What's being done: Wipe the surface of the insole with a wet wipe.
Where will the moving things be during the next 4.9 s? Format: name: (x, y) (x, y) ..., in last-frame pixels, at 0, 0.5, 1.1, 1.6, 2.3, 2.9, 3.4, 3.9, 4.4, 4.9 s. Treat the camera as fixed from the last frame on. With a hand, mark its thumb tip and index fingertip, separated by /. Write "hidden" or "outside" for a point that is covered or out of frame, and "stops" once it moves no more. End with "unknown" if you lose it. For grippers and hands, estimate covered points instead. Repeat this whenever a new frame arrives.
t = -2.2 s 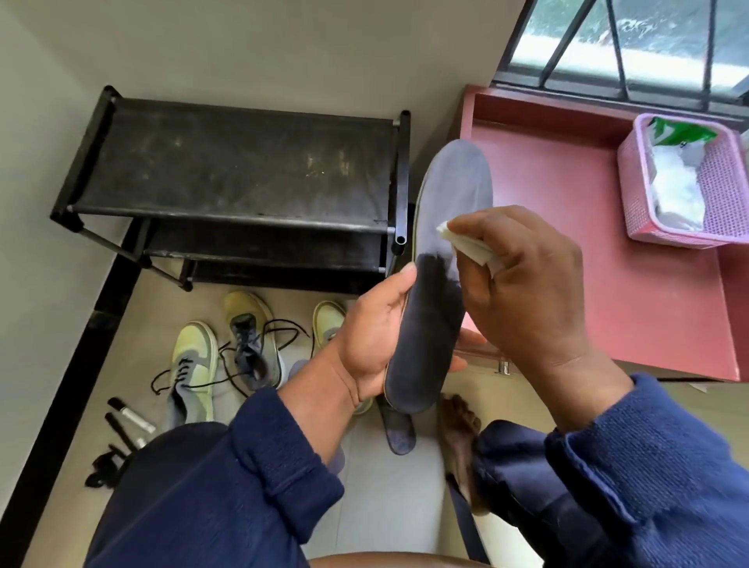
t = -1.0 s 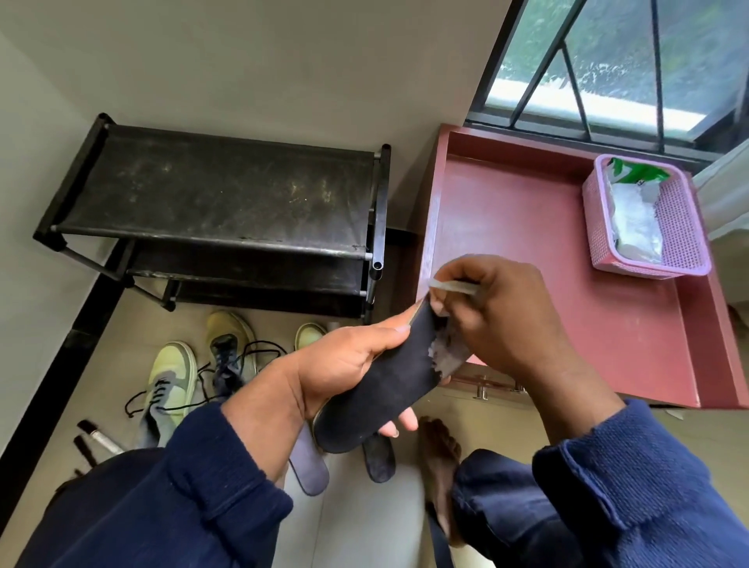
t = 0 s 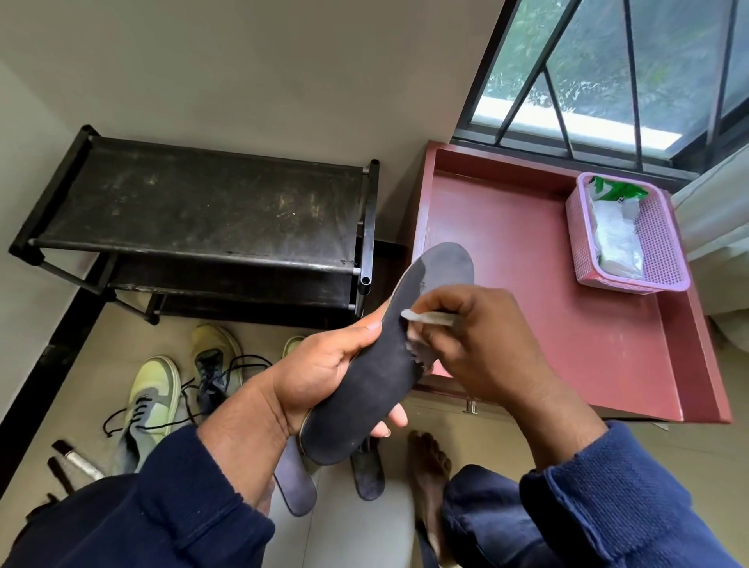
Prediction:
dark gray insole: (389, 354) (378, 337) (373, 325) (376, 332) (358, 292) (325, 308) (357, 411) (368, 434) stops
folded white wet wipe: (431, 317) (415, 328) (419, 340) (451, 304) (443, 319) (400, 367) (419, 318) (423, 300) (407, 316) (415, 310)
left hand: (381, 325)/(409, 298) (370, 309)/(396, 279) (362, 300)/(389, 270) (369, 305)/(392, 275) (338, 287)/(387, 290) (237, 250)/(326, 231) (334, 269)/(409, 302) (368, 293)/(454, 343) (375, 298)/(447, 341) (383, 300)/(442, 347)
right hand: (421, 326)/(409, 326) (403, 333)/(395, 329) (411, 350)/(402, 345) (437, 308)/(432, 302) (425, 310)/(423, 306) (386, 365)/(380, 363) (397, 324)/(396, 315) (404, 301)/(399, 301) (395, 322)/(385, 327) (410, 315)/(395, 310)

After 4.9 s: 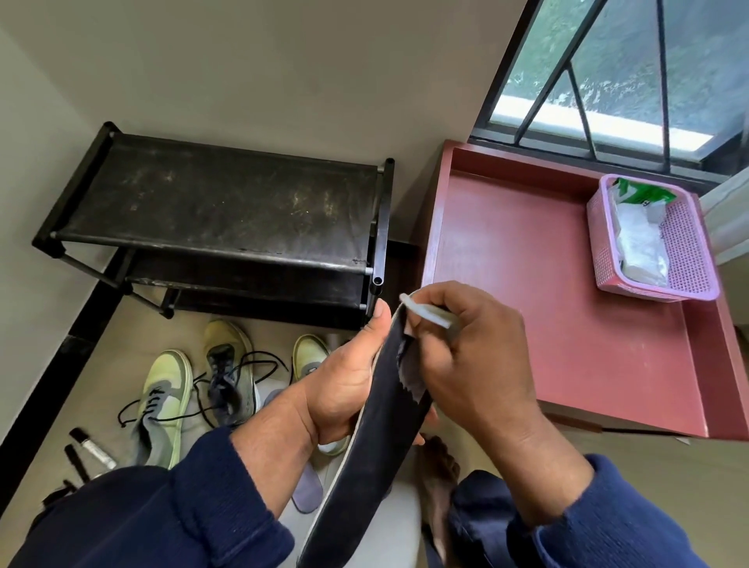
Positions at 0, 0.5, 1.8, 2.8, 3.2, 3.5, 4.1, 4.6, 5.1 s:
dark gray insole: (377, 443) (372, 437) (369, 403) (361, 414) (358, 434) (360, 429) (365, 431) (377, 436) (375, 433)
folded white wet wipe: (428, 313) (392, 344) (400, 345) (423, 344) (452, 313) (454, 311) (446, 327) (448, 298) (444, 304)
left hand: (395, 302)/(454, 352) (366, 291)/(434, 327) (356, 279)/(424, 304) (364, 277)/(435, 323) (382, 295)/(444, 336) (378, 291)/(441, 335) (373, 288)/(443, 334) (396, 302)/(455, 348) (388, 295)/(449, 339)
right hand: (423, 318)/(407, 313) (390, 354)/(371, 346) (399, 345)/(387, 354) (420, 349)/(409, 351) (447, 322)/(436, 319) (446, 319)/(435, 316) (438, 334)/(429, 332) (440, 299)/(431, 295) (436, 305)/(427, 303)

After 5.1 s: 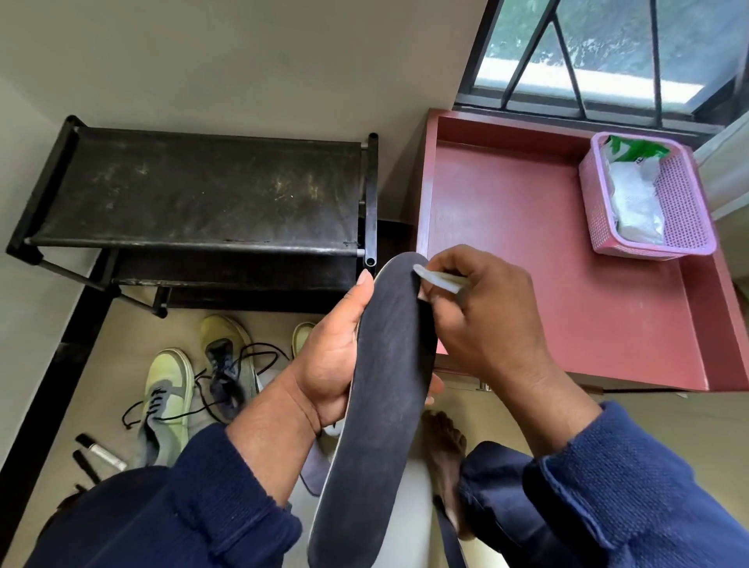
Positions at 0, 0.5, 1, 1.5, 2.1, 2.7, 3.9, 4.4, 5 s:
dark gray insole: (379, 416) (378, 423) (386, 410) (382, 404) (373, 416) (371, 397) (374, 395) (374, 397) (312, 472)
folded white wet wipe: (440, 280) (405, 302) (444, 278) (453, 275) (414, 314) (376, 356) (418, 300) (417, 300) (414, 383)
left hand: (381, 275)/(447, 315) (379, 283)/(438, 314) (367, 274)/(435, 313) (382, 270)/(428, 323) (381, 280)/(418, 331) (335, 263)/(379, 297) (364, 274)/(422, 305) (367, 268)/(438, 302) (282, 354)/(343, 346)
right hand: (431, 281)/(422, 280) (397, 298)/(389, 297) (436, 280)/(428, 271) (441, 276)/(429, 262) (407, 321)/(388, 313) (373, 364)/(349, 362) (405, 302)/(391, 293) (396, 306)/(389, 299) (404, 374)/(388, 360)

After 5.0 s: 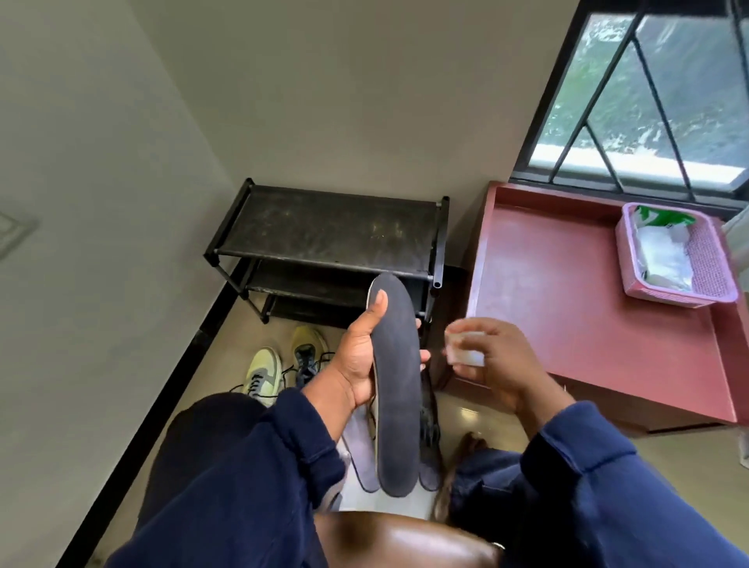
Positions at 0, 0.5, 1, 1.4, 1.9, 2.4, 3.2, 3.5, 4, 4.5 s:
dark gray insole: (397, 384) (352, 356) (373, 321) (380, 299) (386, 296) stops
folded white wet wipe: (465, 349) (405, 398) (393, 358) (398, 382) (403, 410) (408, 437) (403, 397) (417, 355) (432, 306) (431, 289)
light purple-gray insole: (360, 447) (360, 447) (360, 447) (360, 447) (360, 447) (355, 426) (351, 376) (363, 357) (392, 339) (391, 343)
left hand: (397, 296)/(419, 321) (326, 292)/(370, 304) (350, 328)/(348, 337) (369, 328)/(361, 333) (375, 346)/(369, 360) (367, 442)/(354, 456) (355, 391)/(348, 391) (371, 360)/(354, 344) (361, 280)/(422, 306) (373, 289)/(429, 314)
right hand: (458, 343)/(448, 331) (380, 385)/(381, 391) (392, 350)/(389, 352) (395, 311)/(392, 312) (399, 314)/(398, 312) (408, 439)/(400, 435) (403, 404)/(395, 396) (412, 364)/(407, 347) (411, 312)/(414, 293) (409, 291)/(413, 287)

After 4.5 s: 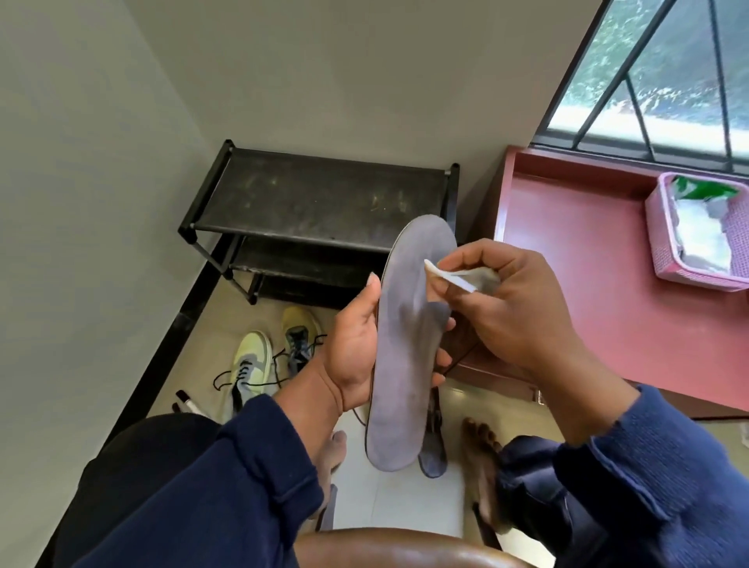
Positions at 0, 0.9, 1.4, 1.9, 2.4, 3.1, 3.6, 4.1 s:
folded white wet wipe: (461, 279) (447, 291) (464, 279) (471, 278) (489, 271) (495, 268) (415, 324) (412, 326)
light purple-gray insole: (407, 342) (421, 355) (414, 367) (416, 366) (425, 363) (424, 364) (408, 358) (405, 350)
left hand: (385, 277)/(451, 305) (423, 289)/(470, 333) (403, 277)/(473, 311) (401, 276)/(482, 317) (408, 280)/(481, 309) (418, 285)/(481, 315) (381, 269)/(462, 304) (366, 259)/(448, 282)
right hand: (433, 281)/(439, 276) (443, 287)/(430, 292) (453, 280)/(446, 287) (465, 279)/(456, 281) (482, 273)/(471, 272) (486, 272)/(476, 274) (407, 330)/(397, 320) (409, 329)/(400, 328)

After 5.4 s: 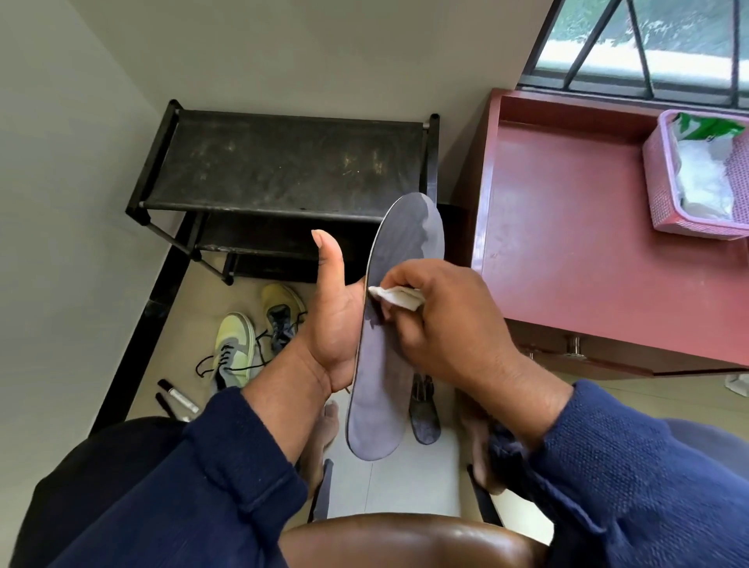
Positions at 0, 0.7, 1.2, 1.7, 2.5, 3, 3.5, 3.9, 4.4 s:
folded white wet wipe: (398, 296) (418, 283) (408, 287) (409, 289) (428, 275) (453, 245) (436, 249) (419, 271) (412, 299)
light purple-gray insole: (389, 328) (385, 319) (386, 319) (385, 317) (383, 312) (402, 314) (391, 341) (392, 343) (395, 348)
left hand: (321, 236)/(428, 260) (321, 232)/(417, 247) (322, 232)/(417, 250) (324, 230)/(417, 245) (320, 224)/(433, 244) (410, 245)/(446, 260) (349, 228)/(423, 253) (339, 236)/(414, 252) (342, 238)/(411, 251)
right hand: (389, 301)/(383, 301) (412, 289)/(401, 292) (395, 298)/(389, 292) (415, 298)/(409, 284) (412, 280)/(421, 268) (438, 246)/(440, 232) (425, 254)/(412, 244) (406, 277)/(412, 257) (403, 309)/(397, 279)

